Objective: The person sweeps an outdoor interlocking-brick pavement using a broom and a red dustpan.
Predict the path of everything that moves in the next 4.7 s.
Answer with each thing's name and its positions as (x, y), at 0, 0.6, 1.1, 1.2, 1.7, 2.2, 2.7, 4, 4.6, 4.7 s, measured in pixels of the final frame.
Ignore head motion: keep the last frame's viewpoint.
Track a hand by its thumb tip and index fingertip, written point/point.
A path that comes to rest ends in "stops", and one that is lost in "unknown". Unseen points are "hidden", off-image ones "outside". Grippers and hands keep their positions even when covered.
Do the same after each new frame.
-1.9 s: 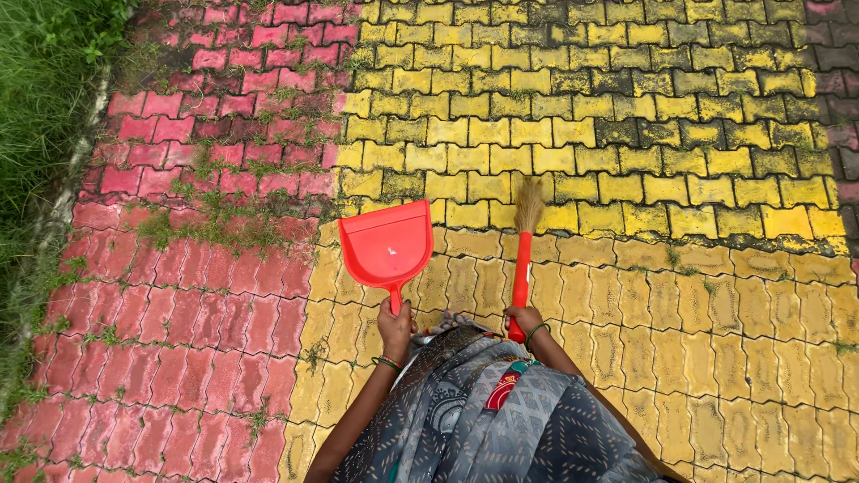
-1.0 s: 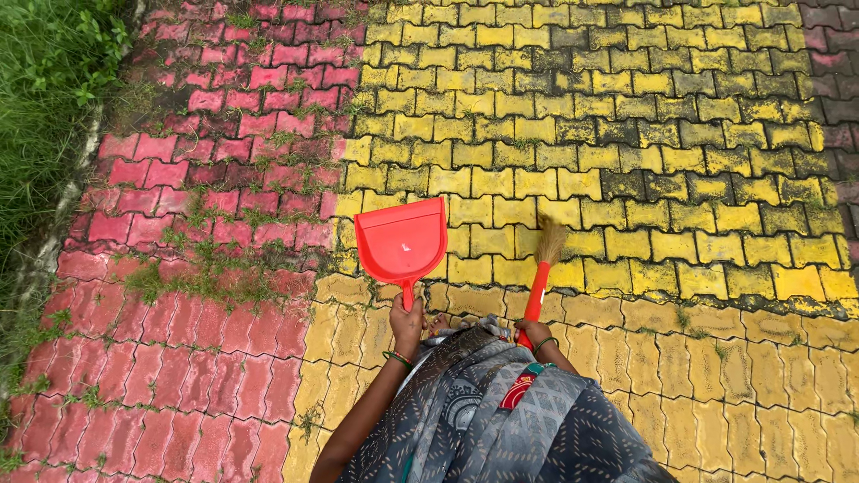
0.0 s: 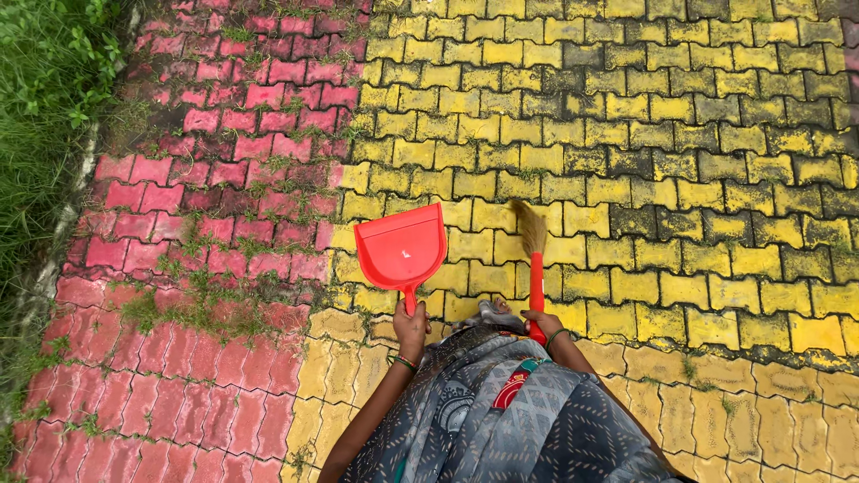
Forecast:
red plastic dustpan: (401, 248) (470, 181) (457, 144) (450, 122) (430, 54) (435, 18) outside outside outside outside
straw broom with red handle: (537, 268) (533, 199) (584, 150) (584, 125) (503, 57) (556, 20) outside outside outside outside
left hand: (424, 297)/(419, 296) (489, 229)/(482, 227) (478, 186)/(472, 187) (472, 166)/(467, 168) (450, 97)/(445, 99) (459, 56)/(453, 60) (505, 8)/(500, 11) outside outside outside
right hand: (510, 301)/(512, 309) (534, 234)/(530, 241) (561, 188)/(562, 197) (560, 167)/(562, 175) (504, 93)/(509, 103) (539, 47)/(537, 56) (553, 5)/(555, 15) outside outside outside

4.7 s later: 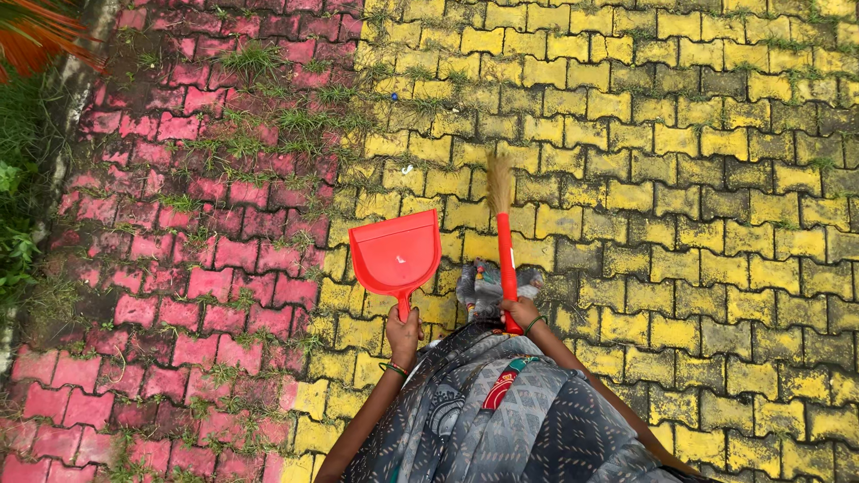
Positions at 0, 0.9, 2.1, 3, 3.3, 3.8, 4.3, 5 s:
red plastic dustpan: (396, 255) (415, 157) (335, 76) (318, 79) (329, 98) (263, 113) (231, 189) (196, 239)
straw broom with red handle: (505, 239) (534, 132) (436, 21) outside outside (322, 50) (247, 98) (189, 146)
left hand: (418, 302)/(413, 302) (442, 202)/(436, 200) (370, 105)/(367, 110) (363, 74)/(361, 84) (366, 84)/(369, 93) (306, 97)/(307, 107) (270, 160)/(274, 167) (223, 200)/(231, 206)
right hand: (490, 298)/(492, 301) (523, 194)/(525, 201) (447, 80)/(454, 82) (400, 0)/(407, 9) (393, 8)/(393, 13) (350, 55)/(356, 59) (285, 101)/(292, 102) (218, 142)/(222, 141)

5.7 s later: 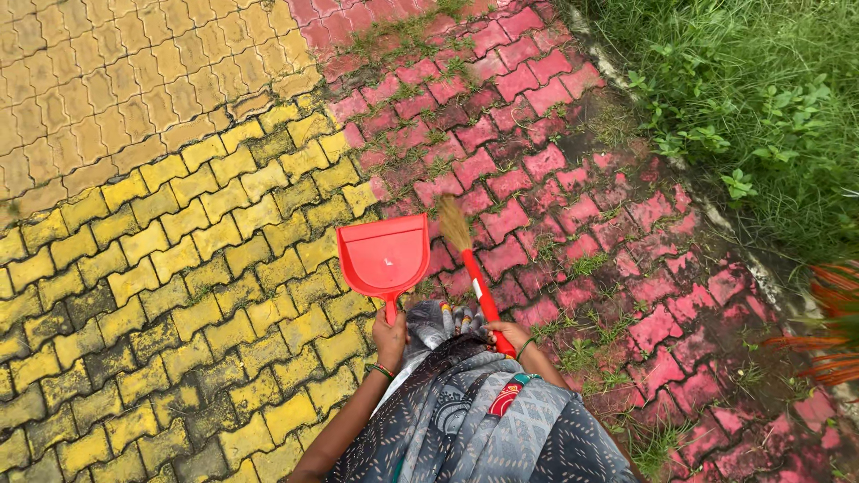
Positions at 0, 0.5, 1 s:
red plastic dustpan: (385, 258) (380, 162) (376, 119)
straw broom with red handle: (474, 270) (509, 212) (464, 138)
left hand: (405, 301)/(401, 299) (398, 207)/(394, 205) (390, 158)/(386, 156)
right hand: (475, 315)/(475, 320) (487, 252)/(487, 258) (461, 192)/(462, 197)

